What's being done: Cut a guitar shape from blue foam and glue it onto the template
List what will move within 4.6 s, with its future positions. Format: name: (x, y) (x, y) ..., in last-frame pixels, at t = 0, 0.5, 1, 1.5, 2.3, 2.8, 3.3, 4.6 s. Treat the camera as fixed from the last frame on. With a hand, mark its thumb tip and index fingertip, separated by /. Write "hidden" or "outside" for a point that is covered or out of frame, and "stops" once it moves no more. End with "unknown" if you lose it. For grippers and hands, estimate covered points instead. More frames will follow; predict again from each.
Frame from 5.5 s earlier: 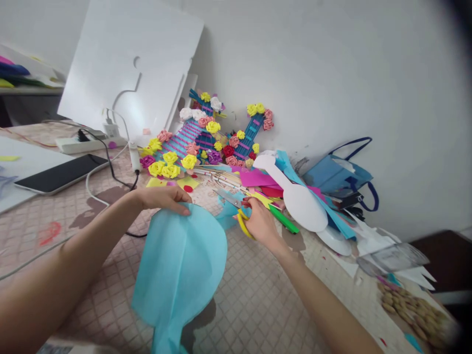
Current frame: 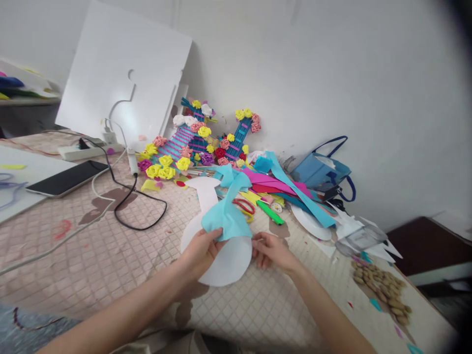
light blue guitar-shaped cutout: (227, 216) (222, 234) (236, 223) (220, 240) (231, 227) (219, 230) (218, 241) (211, 241)
white guitar-shaped template: (218, 254) (188, 237) stops
left hand: (225, 232)/(225, 219) (217, 251)/(216, 237) (234, 267)/(246, 256) (238, 283)/(240, 278) (228, 262)/(243, 253) (206, 255)/(211, 249) (229, 311)/(240, 304) (210, 272)/(220, 242)
right hand: (254, 237)/(254, 239) (241, 198)/(242, 202) (231, 178)/(228, 179) (227, 198)/(229, 198) unknown

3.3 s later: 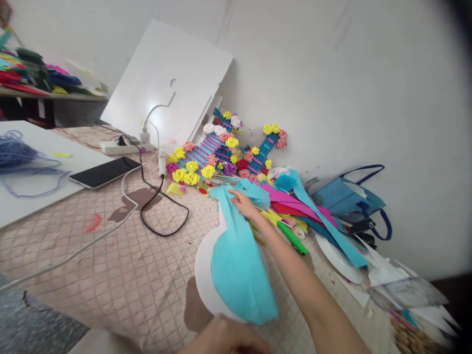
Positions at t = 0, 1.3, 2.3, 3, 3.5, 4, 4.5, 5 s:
light blue guitar-shaped cutout: (240, 264) (233, 262) (231, 259) (229, 259) (228, 259) (229, 258) (229, 257) (231, 261)
yellow and red handled scissors: (257, 234) (257, 226) (310, 249) stops
left hand: outside (230, 299)/(243, 264) (236, 304)/(245, 268) (246, 303)/(244, 266) (239, 306)/(244, 276) (229, 301)/(246, 275) unknown
right hand: (230, 199)/(226, 193) (258, 228)/(262, 225) (281, 246)/(279, 244) (253, 255)/(249, 251) (257, 251)/(257, 242) (259, 255)/(259, 240) (260, 256)/(260, 245) (261, 256)/(260, 248)

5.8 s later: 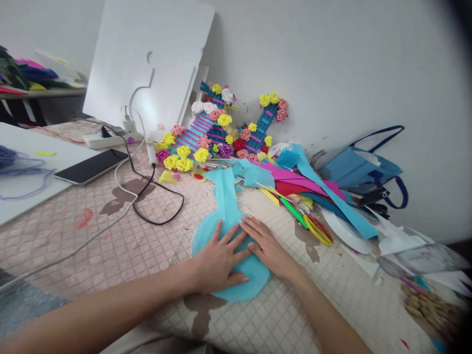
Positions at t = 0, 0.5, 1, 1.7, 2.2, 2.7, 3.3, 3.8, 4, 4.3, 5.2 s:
light blue guitar-shaped cutout: (231, 244) (231, 244) (231, 244) (231, 244) (231, 244) (231, 244) (231, 244) (250, 231) (252, 232) (183, 251) (198, 250)
white guitar-shaped template: hidden hidden hidden hidden hidden hidden hidden (218, 279) (281, 300) (225, 254) (234, 260)
left hand: (247, 283)/(253, 250) (248, 284)/(257, 249) (249, 284)/(257, 249) (250, 283)/(257, 248) (249, 282)/(256, 249) (247, 280)/(256, 250) (248, 281)/(257, 250) (234, 201)/(236, 193) (223, 174)/(233, 178) unknown
right hand: (245, 246)/(237, 224) (247, 226)/(243, 207) (230, 193)/(227, 183) (231, 186)/(228, 177) (248, 200)/(248, 206) (247, 213)/(249, 218) (246, 219)/(251, 219) (267, 205)/(264, 199) (272, 194)/(263, 185) (207, 244)/(202, 219) (248, 232)/(252, 229)

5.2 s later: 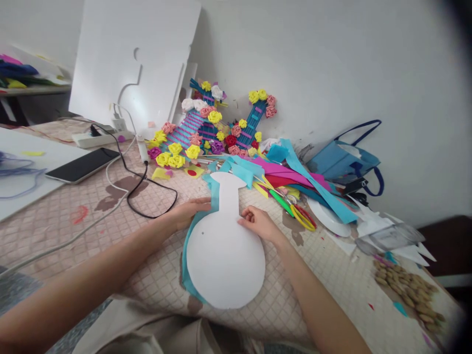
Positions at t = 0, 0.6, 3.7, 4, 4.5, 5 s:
light blue guitar-shaped cutout: (192, 241) (183, 243) (217, 243) stops
white guitar-shaped template: (226, 248) (222, 252) (179, 252) stops
white corded glue gun: (142, 149) (142, 149) (142, 149) (139, 147) (134, 144) (134, 146)
left hand: (216, 209)/(222, 202) (218, 217)/(222, 200) (208, 184)/(205, 169) (149, 159)/(142, 157) (144, 156)/(136, 153) (149, 154)/(136, 153)
right hand: (239, 222)/(242, 220) (234, 218)/(237, 212) (250, 180)/(248, 180) (251, 195)/(248, 197) (250, 198)/(248, 200) (248, 199)/(245, 203)

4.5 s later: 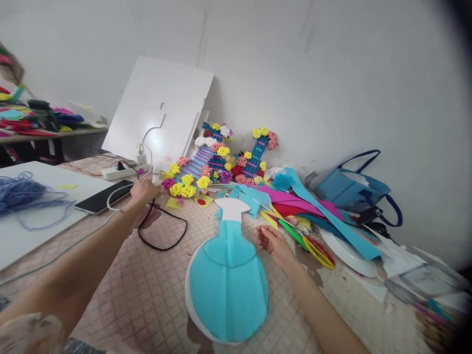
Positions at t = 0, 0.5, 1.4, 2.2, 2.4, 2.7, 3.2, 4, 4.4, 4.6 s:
light blue guitar-shaped cutout: (228, 280) (228, 280) (231, 278) (229, 271) (228, 271) (226, 275) (226, 283) (224, 280) (220, 286) (214, 289)
white guitar-shaped template: (189, 289) (189, 289) (189, 289) (189, 289) (189, 289) (265, 284) (231, 290) (178, 300) (161, 309) (157, 310)
left hand: (160, 186)/(154, 184) (166, 184)/(154, 184) (220, 330)/(243, 313) (213, 329)/(237, 316) (212, 331)/(238, 317) (220, 285)/(237, 269) (228, 257)/(237, 242) (227, 257)/(239, 242) (226, 266)/(240, 249) (223, 270)/(240, 254)
right hand: (261, 229)/(258, 231) (258, 231)/(255, 234) (243, 240)/(238, 228) (244, 196)/(244, 194) (246, 197)/(247, 194) (245, 222)/(242, 219) (238, 261)/(232, 245) (243, 250)/(242, 251) (244, 250)/(246, 253) (261, 236)/(260, 230)

